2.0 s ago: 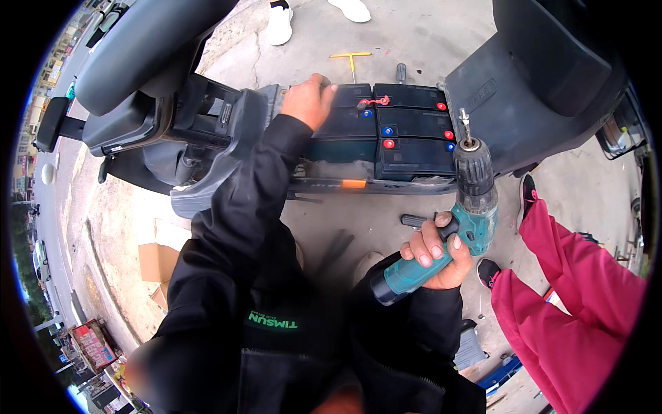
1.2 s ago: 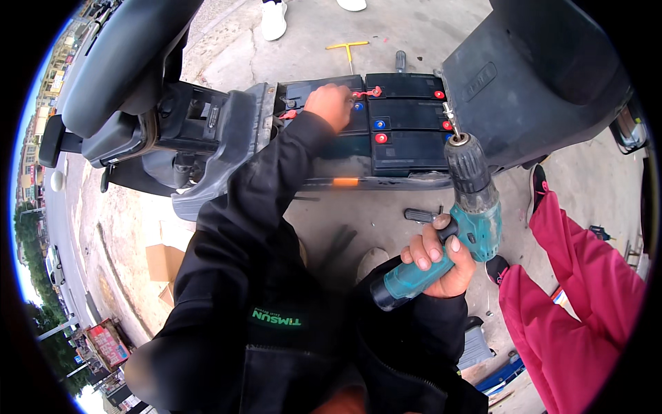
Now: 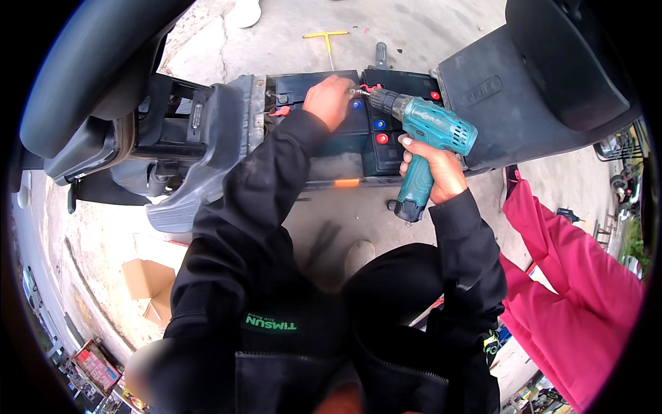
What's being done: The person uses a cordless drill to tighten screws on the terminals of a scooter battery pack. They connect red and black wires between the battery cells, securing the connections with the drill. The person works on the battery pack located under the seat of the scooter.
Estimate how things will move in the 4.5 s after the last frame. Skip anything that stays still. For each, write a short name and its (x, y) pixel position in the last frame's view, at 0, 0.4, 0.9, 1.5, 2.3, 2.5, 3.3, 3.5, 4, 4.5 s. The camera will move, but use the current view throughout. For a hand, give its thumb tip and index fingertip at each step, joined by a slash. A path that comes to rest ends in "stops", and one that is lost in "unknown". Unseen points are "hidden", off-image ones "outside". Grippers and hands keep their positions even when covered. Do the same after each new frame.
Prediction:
teal cordless drill: (426, 129) (423, 124) (389, 54) (365, 42) (360, 46) (367, 47) (369, 54) (367, 55) (352, 59) (369, 44)
left hand: (349, 95)/(352, 86) (349, 96)/(353, 86) (351, 90)/(351, 84) (348, 94)/(348, 86) (349, 94)/(340, 89) stops
right hand: (407, 142)/(407, 137) (400, 135)/(402, 126) (397, 90)/(409, 90) (390, 84)/(391, 82) (388, 82)/(390, 79) (396, 82)/(398, 78) (391, 93)/(400, 85) (392, 92)/(395, 87) (388, 83)/(386, 67) (409, 75)/(406, 66)

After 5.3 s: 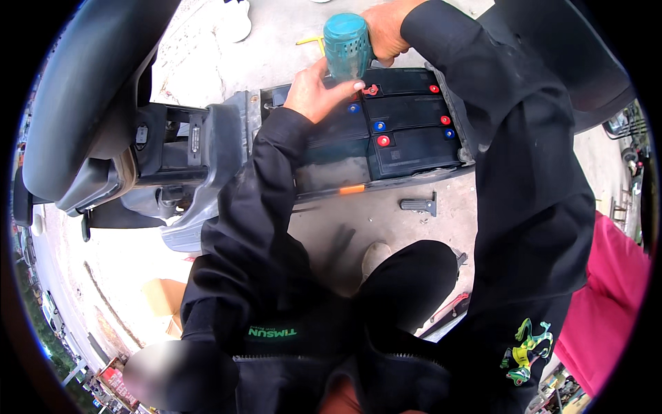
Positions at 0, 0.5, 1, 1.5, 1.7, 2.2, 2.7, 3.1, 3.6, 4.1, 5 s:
teal cordless drill: (348, 46) (388, 44) (494, 247) (499, 234) (502, 235) (500, 227) (505, 227) (513, 233) (509, 257) (506, 254) (506, 229)
left hand: (361, 88)/(341, 64) (323, 86)/(319, 74) (340, 93)/(340, 88) (341, 92)/(339, 88) (337, 91)/(337, 87) (347, 91)/(341, 88) (349, 92)/(340, 89) (350, 91)/(338, 87) (363, 79)/(363, 77) (361, 84)/(362, 81) (370, 86)/(366, 83)
right hand: (391, 64)/(389, 53) (412, 80)/(424, 62) (469, 262)/(469, 236) (487, 245)/(471, 230) (487, 250)/(471, 234) (486, 241)/(469, 227) (492, 245)/(474, 228) (496, 246)/(481, 229) (497, 268)/(479, 248) (495, 267)/(475, 248) (495, 242)/(476, 228)

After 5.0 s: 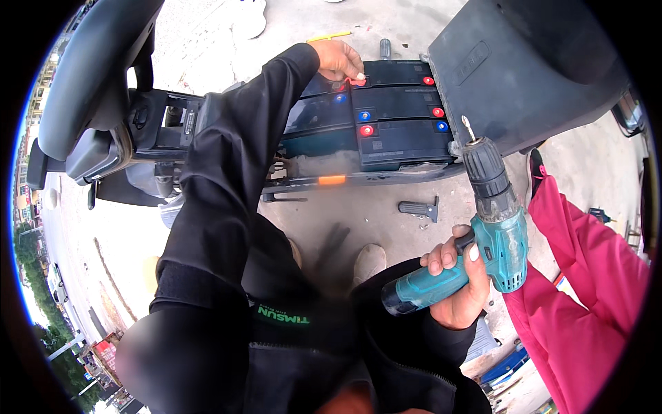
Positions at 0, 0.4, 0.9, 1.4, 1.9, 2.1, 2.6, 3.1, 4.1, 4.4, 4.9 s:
teal cordless drill: (494, 233) (497, 257) (502, 243) (510, 257) (510, 244) (507, 265) (504, 252) (505, 290) (491, 384) (533, 385) (415, 329)
left hand: (364, 79)/(362, 77) (357, 75)/(363, 75) (358, 79)/(363, 78) (362, 76)/(364, 73) (357, 79)/(361, 76) (350, 75)/(356, 75) (357, 80)/(358, 76) (353, 72)/(355, 68) (365, 247)/(366, 240) (406, 265)/(409, 259) (403, 265)/(407, 261)
right hand: (479, 246)/(459, 229) (478, 272)/(459, 250) (483, 256)/(465, 235) (494, 269)/(475, 248) (497, 258)/(479, 236) (491, 284)/(472, 259) (488, 272)/(469, 248) (491, 307)/(474, 283) (488, 395)/(494, 362) (519, 396)/(527, 359) (400, 328)/(409, 320)

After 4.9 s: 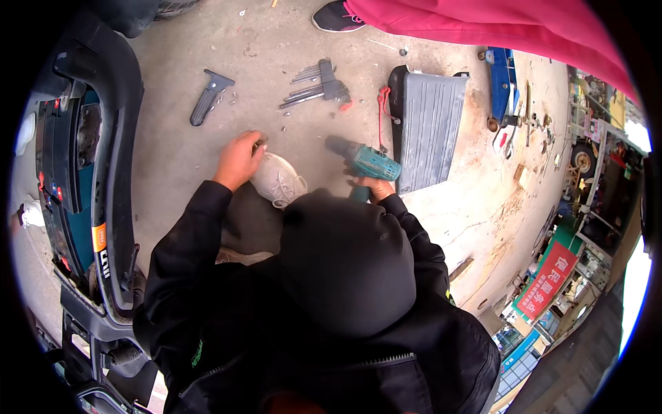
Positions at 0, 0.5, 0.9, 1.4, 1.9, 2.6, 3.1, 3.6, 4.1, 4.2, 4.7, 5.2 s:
teal cordless drill: (367, 162) (349, 162) hidden hidden hidden hidden hidden hidden hidden hidden hidden hidden
red jumper wire with terminal cap: (382, 116) (382, 116) (387, 106) (187, 136) (180, 153) (188, 180) (156, 195) (133, 196) (122, 206) (114, 215) (118, 212) (129, 202)
small metal terminal screw: hidden hidden hidden hidden hidden hidden (222, 108) (164, 172) (124, 139) (113, 175) (130, 191) (145, 179)
left hand: (263, 147)/(263, 140) (279, 156)/(278, 147) (273, 149)/(270, 143) (194, 130)/(205, 119) (143, 156)/(162, 142) (182, 175)/(194, 165) (150, 199)/(158, 176) (137, 193)/(147, 173) (124, 192)/(142, 168) (115, 199)/(130, 174) (119, 205)/(132, 178) (131, 197)/(143, 172)
right hand: (353, 180)/(353, 162) (391, 138)/(396, 124) (406, 110)/(409, 112) (230, 139)/(222, 130) (233, 132)/(226, 124) (253, 117)/(252, 107) (225, 112)/(222, 106) (172, 173)/(163, 166) (129, 149)/(124, 140) (121, 179)/(112, 170) (136, 182)/(123, 182) (160, 175)/(148, 168)

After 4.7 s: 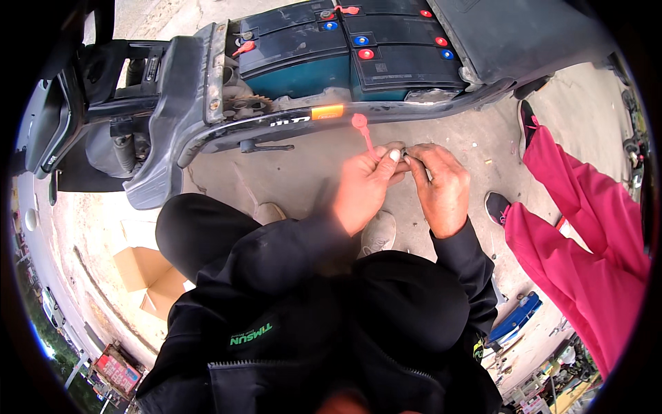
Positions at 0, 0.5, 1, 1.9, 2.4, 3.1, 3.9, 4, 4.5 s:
teal cordless drill: hidden hidden hidden hidden (487, 274) (515, 112) (451, 114) (446, 116) (457, 55)
red jumper wire with terminal cap: (367, 139) (373, 145) (366, 155) (321, 124) (316, 75) (300, 60) (310, 55) (313, 54) (325, 38)
small metal terminal screw: (404, 156) (407, 164) (417, 176) hidden hidden (364, 60) (363, 62) (365, 63) (367, 55)
left hand: (395, 150)/(407, 151) (402, 160)/(410, 159) (408, 173)/(413, 164) (376, 148)/(378, 143) (376, 88)/(382, 85) (351, 59)/(363, 56) (357, 60)/(369, 56) (357, 61)/(368, 57) (359, 54)/(367, 59)
right hand: (414, 162)/(415, 151) (410, 175)/(414, 163) (464, 197)/(466, 180) (391, 297)/(406, 294) (466, 280)/(486, 276) (477, 143)/(483, 106) (422, 143)/(428, 113) (426, 145)/(429, 119) (441, 90)/(437, 62)

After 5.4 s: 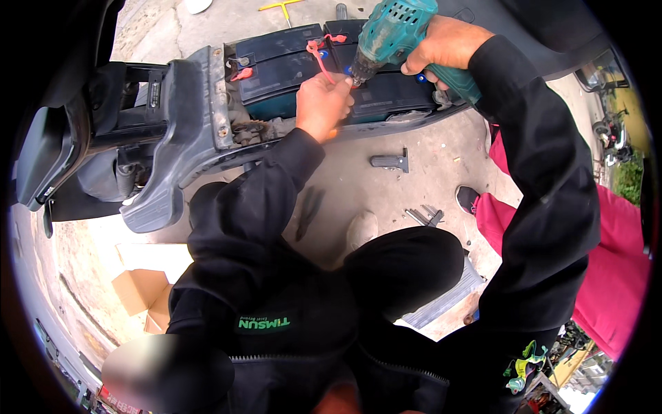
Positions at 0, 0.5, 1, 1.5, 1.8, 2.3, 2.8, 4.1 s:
teal cordless drill: (398, 36) (394, 36) (396, 35) (394, 39) (393, 38) (396, 36) (392, 37) (480, 92)
left hand: (349, 80)/(348, 84) (347, 83)/(341, 88) (347, 81)/(343, 85) (347, 81)/(343, 85) (347, 81)/(343, 84) (344, 84)/(343, 86) (346, 83)/(344, 85) (337, 72)/(336, 86)
right hand: (410, 68)/(418, 65) (409, 72)/(416, 67) (412, 72)/(418, 69) (411, 71)/(420, 69) (411, 71)/(419, 68) (412, 71)/(423, 71) (412, 70)/(421, 65) (482, 117)/(491, 89)

